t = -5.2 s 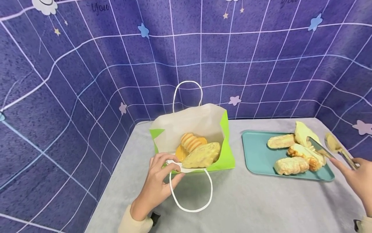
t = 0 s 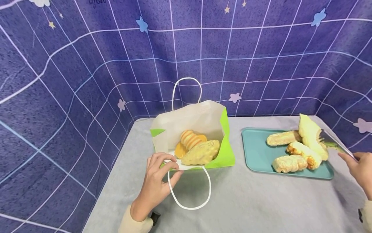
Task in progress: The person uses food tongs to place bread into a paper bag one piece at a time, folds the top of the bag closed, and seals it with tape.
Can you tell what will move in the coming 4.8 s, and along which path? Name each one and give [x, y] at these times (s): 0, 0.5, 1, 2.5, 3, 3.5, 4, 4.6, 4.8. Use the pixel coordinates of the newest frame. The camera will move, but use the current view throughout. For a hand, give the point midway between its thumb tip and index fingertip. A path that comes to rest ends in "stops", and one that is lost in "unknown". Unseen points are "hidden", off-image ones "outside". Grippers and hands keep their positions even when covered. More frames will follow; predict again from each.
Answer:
metal food tongs: [338, 145] [342, 139] [334, 126] [225, 112] [234, 119] [263, 124] [293, 133] [315, 153] [319, 158]
large pale yellow bread: [312, 136] [311, 127] [300, 114] [190, 108] [213, 132] stops
right hand: [342, 158] [343, 150] [338, 143] [231, 123] [240, 128] [267, 135] [298, 144] [318, 160] [323, 167]

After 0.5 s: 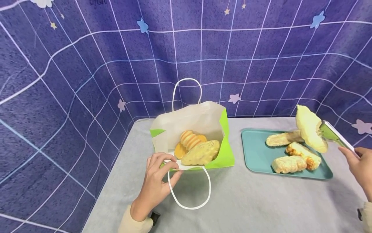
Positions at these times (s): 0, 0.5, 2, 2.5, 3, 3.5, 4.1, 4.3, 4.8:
metal food tongs: [341, 140] [333, 127] [225, 112] [233, 119] [263, 125] [292, 133] [314, 154] [318, 158] [316, 169]
large pale yellow bread: [310, 128] [299, 115] [190, 109] [213, 133] stops
right hand: [342, 151] [336, 143] [230, 123] [240, 129] [266, 135] [297, 145] [317, 161] [322, 167] [321, 176]

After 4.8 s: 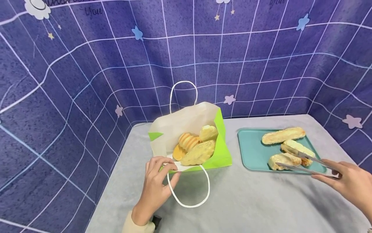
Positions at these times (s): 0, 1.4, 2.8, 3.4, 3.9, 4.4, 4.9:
metal food tongs: [308, 164] [296, 157] [285, 143] [260, 125] [210, 123] [207, 126] [239, 124]
short pale ridged bread roll: [285, 161] [274, 156] [255, 133] [228, 115] [185, 118] [176, 146] [176, 146]
right hand: [314, 171] [296, 163] [289, 151] [263, 134] [216, 130] [211, 133] [242, 134]

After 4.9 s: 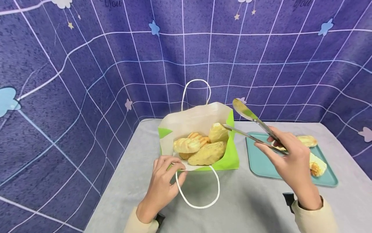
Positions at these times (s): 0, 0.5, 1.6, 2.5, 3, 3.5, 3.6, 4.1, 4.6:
metal food tongs: [256, 128] [301, 134] [337, 162] [335, 178] [330, 178] [325, 174] [325, 175] [330, 174] [326, 163]
orange-glazed white bread: [314, 164] [314, 164] [314, 164] [314, 164] [311, 161] [306, 159] [307, 160] [312, 156] [305, 143]
right hand: [258, 138] [300, 148] [343, 174] [341, 188] [334, 185] [328, 180] [327, 181] [333, 182] [328, 171]

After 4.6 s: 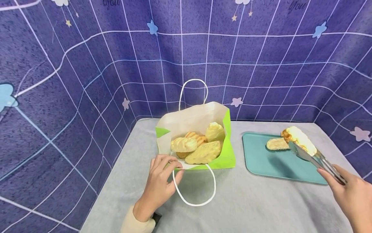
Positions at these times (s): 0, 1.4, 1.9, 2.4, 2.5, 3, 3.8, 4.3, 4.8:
metal food tongs: [319, 162] [238, 118] [224, 115] [250, 119] [261, 120] [293, 126] [308, 142] [306, 152] [300, 152]
orange-glazed white bread: [299, 141] [209, 105] [192, 124] stops
right hand: [321, 169] [239, 123] [228, 122] [254, 127] [263, 128] [297, 136] [315, 150] [312, 157] [306, 157]

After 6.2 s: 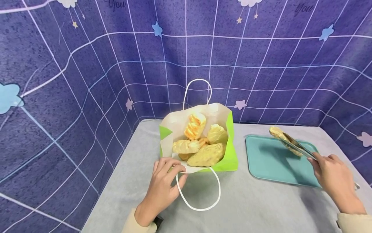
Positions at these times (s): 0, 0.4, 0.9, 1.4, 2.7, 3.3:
metal food tongs: [303, 150] [304, 139] [285, 129] [221, 145] [286, 147] [278, 190]
long striped baguette: [287, 140] [283, 124] [260, 108] [191, 129] [189, 135] [189, 135]
left hand: [182, 174] [182, 173] [183, 174] [182, 174] [184, 170] [184, 153]
right hand: [307, 157] [311, 149] [293, 144] [231, 154] [289, 161] [282, 196]

